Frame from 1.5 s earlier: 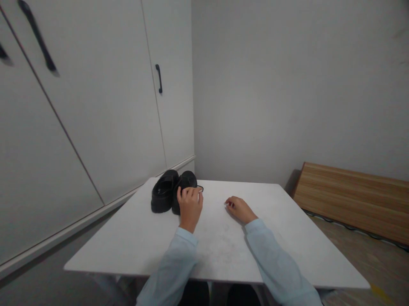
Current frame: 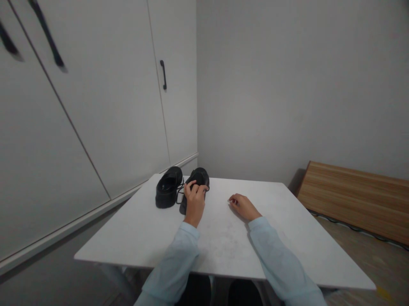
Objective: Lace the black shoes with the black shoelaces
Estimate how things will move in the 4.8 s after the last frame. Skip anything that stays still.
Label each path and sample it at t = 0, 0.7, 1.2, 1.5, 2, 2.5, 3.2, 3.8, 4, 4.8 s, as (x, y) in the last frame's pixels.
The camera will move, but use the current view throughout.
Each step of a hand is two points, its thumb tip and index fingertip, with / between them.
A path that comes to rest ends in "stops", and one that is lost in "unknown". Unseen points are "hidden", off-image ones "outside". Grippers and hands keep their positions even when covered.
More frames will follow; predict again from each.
black leather shoe: (197, 182) (226, 190) (231, 199) (233, 204) (234, 207) stops
gray insole: (183, 206) (183, 206) (183, 206) (183, 206) (191, 190) (190, 190) (204, 187) (213, 200) stops
left hand: (204, 190)/(208, 189) (226, 204)/(231, 205) (240, 217)/(239, 209) (244, 224)/(243, 211) (198, 193)/(197, 189) (194, 201)/(191, 193) (207, 195)/(203, 187) (217, 206)/(215, 199) (218, 209)/(216, 205) (204, 195)/(201, 191)
right hand: (232, 202)/(229, 202) (239, 187)/(238, 182) (234, 194)/(234, 182) (238, 194)/(237, 182) (240, 193)/(239, 183) (242, 192)/(241, 183) stops

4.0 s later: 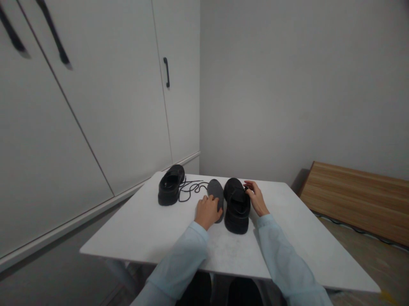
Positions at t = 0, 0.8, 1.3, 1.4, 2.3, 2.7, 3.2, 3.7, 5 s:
gray insole: (215, 199) (216, 201) (216, 201) (216, 201) (216, 201) (216, 201) (216, 201) (216, 204) (200, 246)
black shoelace: (191, 190) (191, 190) (200, 186) (200, 186) (207, 194) (208, 202) stops
left hand: (221, 208)/(218, 204) (207, 193)/(204, 189) (201, 190)/(194, 184) (202, 192)/(195, 185) (207, 195)/(207, 192) (201, 188)/(203, 189) (211, 188)/(211, 183) (213, 189)/(214, 184) (201, 208)/(203, 206)
right hand: (247, 190)/(245, 182) (246, 190)/(243, 183) (246, 191)/(243, 183) (246, 191)/(242, 183) (245, 191)/(242, 184) (245, 191)/(242, 185) (245, 192)/(241, 185) (243, 192)/(239, 186) (238, 206)/(233, 188)

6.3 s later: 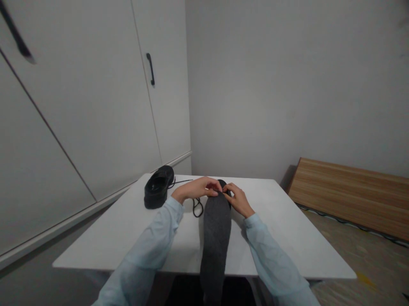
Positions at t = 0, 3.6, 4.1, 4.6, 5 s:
black leather shoe: (224, 189) (218, 213) stops
left hand: (218, 196)/(220, 196) (240, 200)/(240, 193) (231, 215)/(218, 215) (218, 237)/(216, 221) (217, 237)/(213, 224)
right hand: (222, 193)/(223, 194) (230, 194)/(223, 188) stops

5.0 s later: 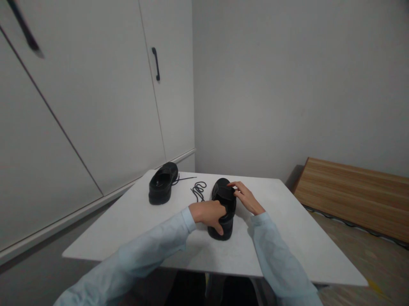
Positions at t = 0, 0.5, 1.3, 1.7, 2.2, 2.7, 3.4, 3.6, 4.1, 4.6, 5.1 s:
black shoelace: (199, 190) (199, 190) (199, 190) (199, 190) (199, 190) (199, 190) (200, 196) (200, 196) (199, 196) (200, 202) (202, 204)
left hand: (222, 236)/(217, 222) (223, 235)/(222, 222) (223, 235)/(217, 223) (222, 235)/(217, 223) (223, 205)/(226, 203) (192, 185)/(191, 183) (202, 205)/(199, 202) (201, 196)/(201, 197) (202, 178)/(199, 181) (211, 184)/(211, 184) (212, 186)/(213, 187)
right hand: (235, 193)/(228, 187) (223, 198)/(223, 188) (224, 199)/(223, 189) (223, 200)/(223, 189) (224, 200)/(223, 190) (224, 200)/(223, 190) (223, 200)/(221, 187) (222, 200)/(220, 182) (222, 202)/(217, 186) (225, 202)/(219, 185) (225, 186)/(218, 184)

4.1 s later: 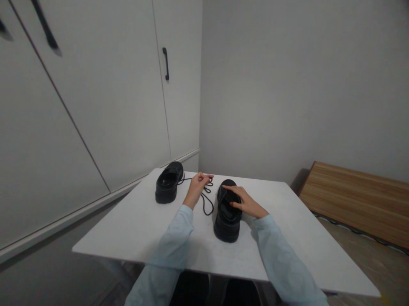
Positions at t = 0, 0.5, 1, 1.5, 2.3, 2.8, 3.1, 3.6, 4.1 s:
black shoelace: (208, 196) (208, 203) (210, 204) (211, 205) (211, 205) (207, 192) (207, 193) (206, 193) (207, 201)
left hand: (209, 179)/(206, 181) (217, 184)/(217, 185) (219, 187)/(220, 188) (222, 187)/(222, 187) (220, 184)/(224, 184) (226, 186)/(230, 187) (227, 186)/(228, 188) (229, 188)/(229, 188) (227, 190)/(226, 191)
right hand: (229, 203)/(224, 187) (232, 204)/(226, 186) (232, 188)/(225, 185) (230, 191)/(226, 185) (230, 190)/(229, 189) (231, 186)/(230, 189) (231, 186)/(230, 188) (237, 188)/(237, 186) (240, 190)/(241, 192)

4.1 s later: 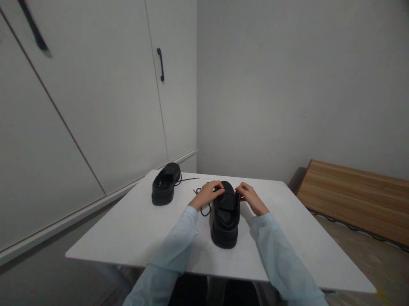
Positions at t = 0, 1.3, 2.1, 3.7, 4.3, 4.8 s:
black shoelace: (204, 201) (204, 192) (204, 192) (205, 198) (220, 194) (222, 195)
left hand: (224, 190)/(224, 191) (235, 193)/(236, 194) (234, 193)/(237, 189) unknown
right hand: (237, 190)/(238, 191) (240, 192)/(239, 191) (235, 192)/(239, 196) (260, 175)/(258, 179) (240, 181)/(240, 185) (237, 183)/(237, 187)

